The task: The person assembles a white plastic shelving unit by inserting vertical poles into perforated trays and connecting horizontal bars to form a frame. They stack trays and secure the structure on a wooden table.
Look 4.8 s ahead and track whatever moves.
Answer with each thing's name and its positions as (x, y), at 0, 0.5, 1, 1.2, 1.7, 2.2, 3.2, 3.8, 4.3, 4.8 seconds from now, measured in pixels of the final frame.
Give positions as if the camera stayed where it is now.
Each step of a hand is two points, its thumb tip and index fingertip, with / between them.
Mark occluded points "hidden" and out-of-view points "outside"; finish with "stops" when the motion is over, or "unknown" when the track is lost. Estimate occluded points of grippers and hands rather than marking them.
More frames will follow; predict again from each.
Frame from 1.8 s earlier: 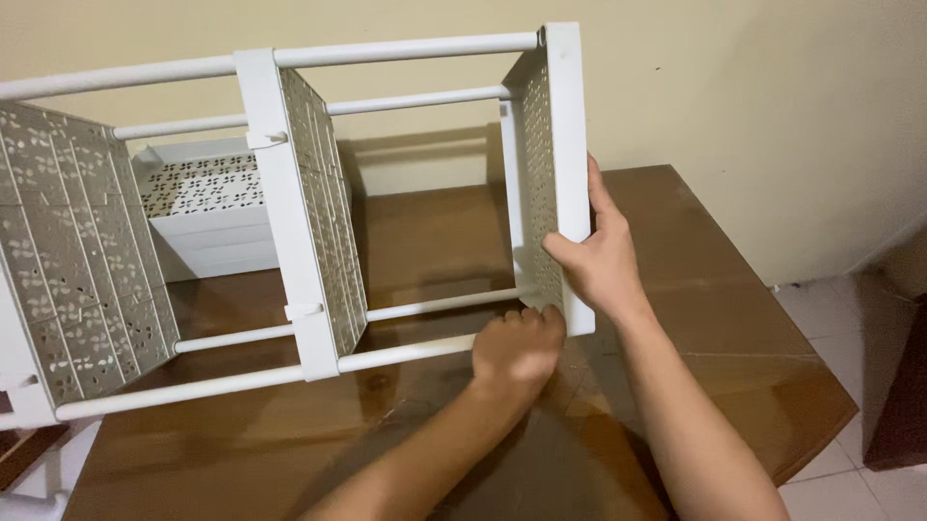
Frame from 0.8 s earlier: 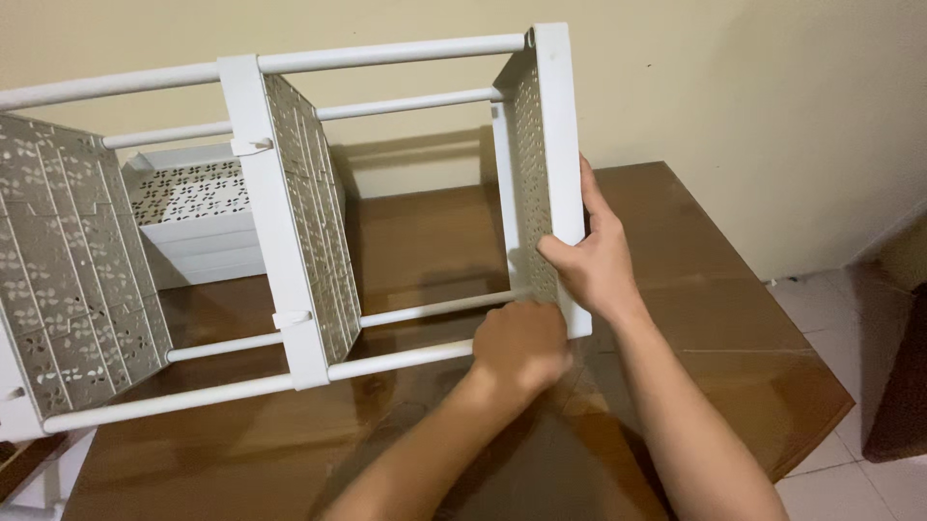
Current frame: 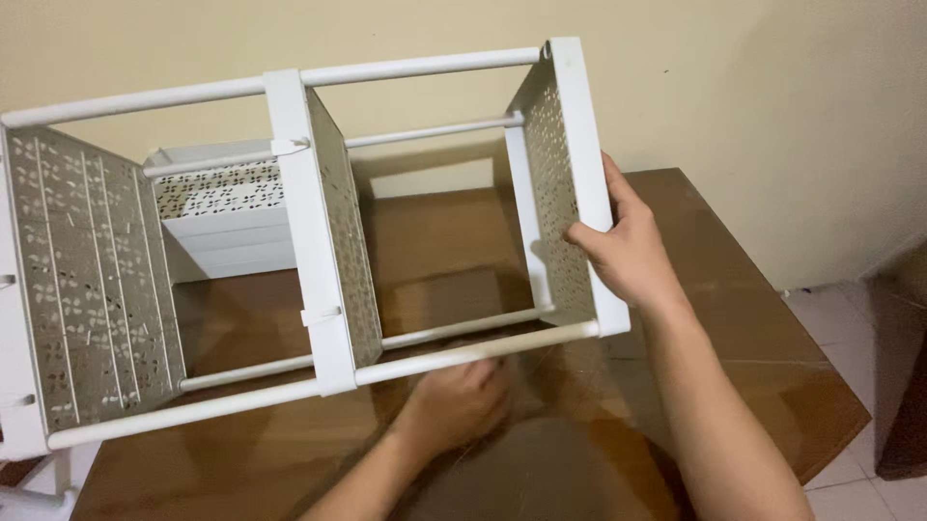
white plastic shelving frame: (311, 253) (319, 279) (324, 281) (326, 276) (315, 266) (313, 268) (331, 268) (326, 262) (316, 216) (316, 235)
white perforated tray: (568, 191) (571, 205) (572, 211) (578, 207) (598, 199) (610, 218) (608, 200) (616, 182) (630, 171) (620, 186)
white plastic pole: (461, 327) (483, 350) (470, 356) (474, 355) (479, 370) (476, 394) (517, 328) (527, 317) (534, 290) (528, 298)
white plastic pole: (478, 352) (501, 364) (502, 366) (505, 363) (515, 340) (535, 340) (496, 125) (499, 92) (512, 39) (494, 73)
left hand: (513, 398)/(514, 369) (463, 370)/(472, 346) (447, 452)/(473, 438) (395, 393)/(357, 358) (377, 369)/(338, 318) (375, 368)/(332, 314) (369, 166)/(324, 139) (363, 132)/(313, 112) (366, 63)/(310, 65) (361, 104)/(308, 93)
right hand: (572, 230)/(592, 147) (582, 232)/(595, 157) (582, 234)/(605, 163) (581, 227)/(605, 167) (616, 207)/(625, 135) (631, 210)/(634, 149) (668, 87)/(599, 99) (639, 185)/(640, 104) (652, 143)/(673, 62) (622, 148)/(659, 84)

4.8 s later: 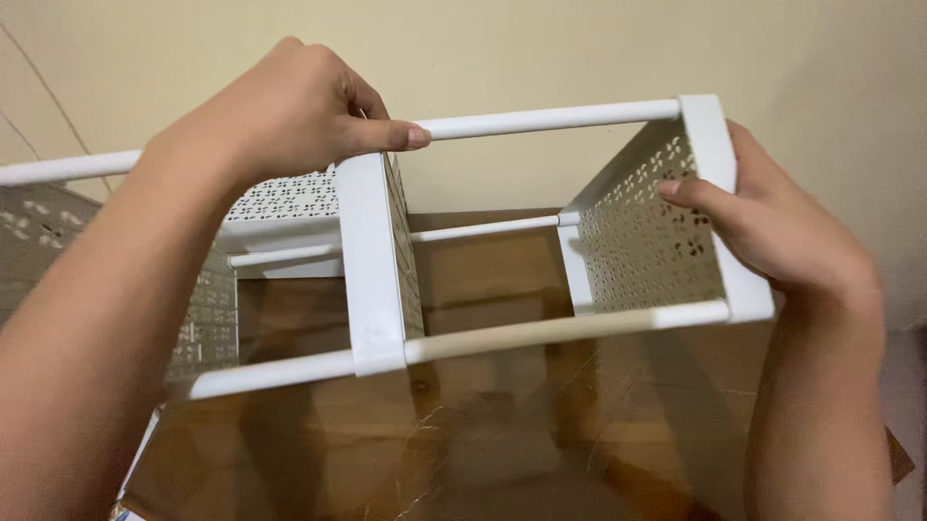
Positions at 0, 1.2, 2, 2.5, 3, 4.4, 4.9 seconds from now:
white plastic shelving frame: (372, 260) (355, 252) (347, 249) (335, 250) (342, 255) (310, 255) (310, 255)
white perforated tray: (659, 224) (652, 235) (665, 253) (656, 271) (658, 277) (687, 223) (694, 225)
white plastic pole: (568, 329) (531, 237) (506, 216) (499, 215) (505, 217) (489, 208) (489, 208)
white plastic pole: (543, 120) (513, 105) (494, 106) (489, 109) (493, 111) (477, 108) (477, 108)
left hand: (424, 147)/(376, 135) (419, 137)/(384, 131) (618, 201)/(621, 210) (610, 236)/(622, 223) (630, 208)/(625, 209) (557, 311)/(564, 280) (564, 293)/(538, 251)
right hand: (663, 190)/(699, 130) (666, 128)/(651, 128) (690, 161)/(654, 127) (689, 176)/(647, 124) (699, 170)/(649, 122) (645, 219)/(706, 159) (775, 209)/(764, 205)

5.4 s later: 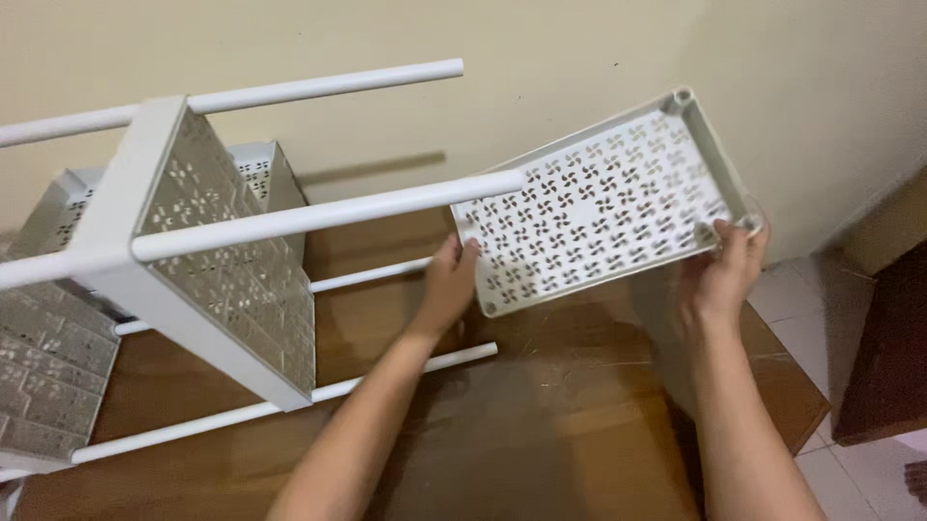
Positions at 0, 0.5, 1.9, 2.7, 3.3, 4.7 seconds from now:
white plastic shelving frame: (174, 275) (174, 275) (174, 275) (174, 275) (174, 275) (24, 308)
white perforated tray: (597, 207) (585, 236) (548, 190) (539, 221) stops
white plastic pole: (340, 213) (340, 213) (340, 213) (340, 213) (340, 213) (412, 217)
left hand: (475, 241)/(483, 233) (482, 206)/(483, 199) (478, 216)/(465, 206) (492, 277)/(476, 243) (204, 265)/(187, 232) (217, 183)/(231, 165)
right hand: (719, 224)/(727, 204) (683, 272)/(681, 297) (631, 208)/(651, 204) (575, 217)/(595, 194) (391, 236)/(400, 173) (357, 244)/(380, 202)

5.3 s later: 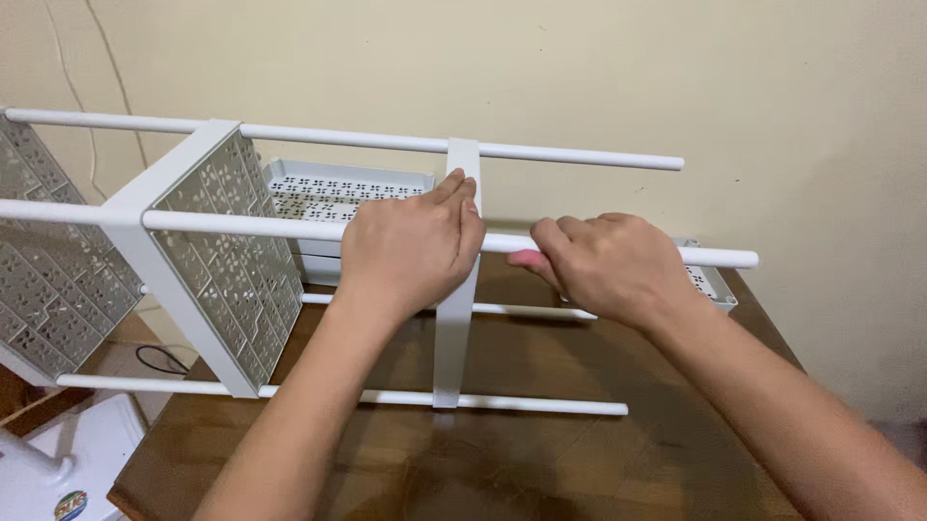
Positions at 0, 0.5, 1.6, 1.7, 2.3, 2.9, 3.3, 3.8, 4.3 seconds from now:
white plastic pole: (616, 250) (625, 255) (630, 249) (628, 246) (624, 249) (627, 249) (624, 254) (632, 254) (638, 254)
right hand: (514, 264)/(565, 251) (511, 232)/(537, 264) (534, 256)/(573, 258) (528, 260)/(572, 249) (520, 240)/(536, 259) (528, 252)/(548, 235) (534, 249)/(558, 260) (531, 266)/(554, 243) (534, 266)/(542, 238)

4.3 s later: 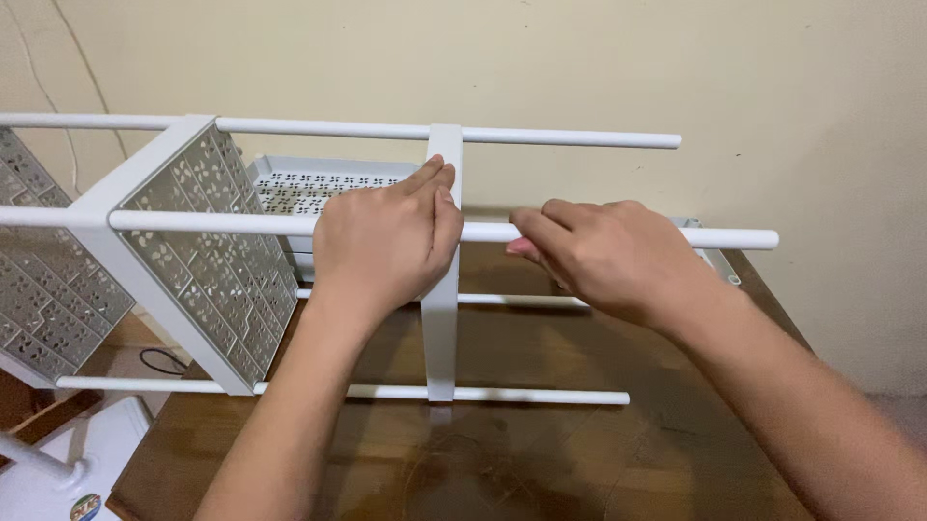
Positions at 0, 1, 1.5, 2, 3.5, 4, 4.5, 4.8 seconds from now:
white plastic shelving frame: (249, 258) (248, 259) (260, 265) (260, 265) (260, 265) (260, 265) (247, 266) (224, 275)
white plastic pole: (617, 236) (612, 236) (643, 283) (658, 282) hidden hidden hidden hidden
white plastic pole: (571, 137) (571, 137) (571, 137) (571, 137) (571, 137) (571, 137) (584, 148) (595, 159)
left hand: (441, 192)/(444, 183) (439, 195)/(442, 189) (485, 253)/(459, 211) (560, 314)/(550, 283) (570, 371)/(590, 347) (491, 299)/(484, 256) (494, 270)/(452, 225) (479, 340)/(439, 304)
right hand: (517, 254)/(525, 225) (529, 255)/(537, 224) (604, 278)/(600, 256) (621, 286)/(618, 268) (607, 290)/(595, 295) (572, 314)/(556, 295) (513, 419)/(501, 391) (552, 245)/(565, 203)

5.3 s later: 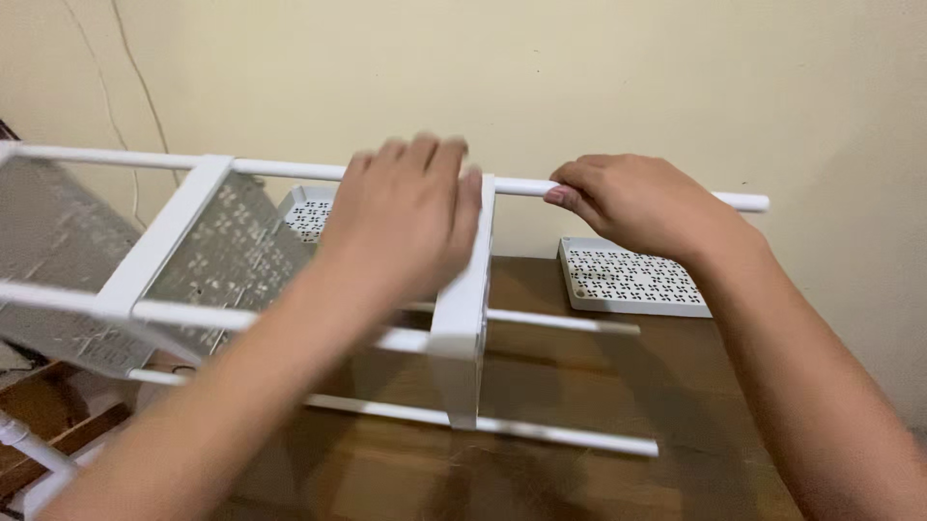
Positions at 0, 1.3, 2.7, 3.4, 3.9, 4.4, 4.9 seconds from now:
white plastic shelving frame: (253, 275) (261, 287) (267, 291) (265, 287) (264, 262) (265, 266) (271, 270)
white plastic pole: (630, 194) (646, 201) (641, 207) (647, 245) (570, 288) (546, 325) (544, 328)
left hand: (473, 179)/(454, 165) (497, 161)/(468, 203) (495, 170)/(470, 205) (501, 163)/(468, 206) (541, 150)/(481, 172) (555, 152)/(494, 168) (537, 161)/(492, 169)
right hand: (549, 195)/(557, 190) (561, 216)/(592, 213) (549, 197)/(565, 209) (596, 239)/(587, 215) (563, 289)/(549, 271) (500, 373)/(507, 307) (508, 350)/(529, 284)

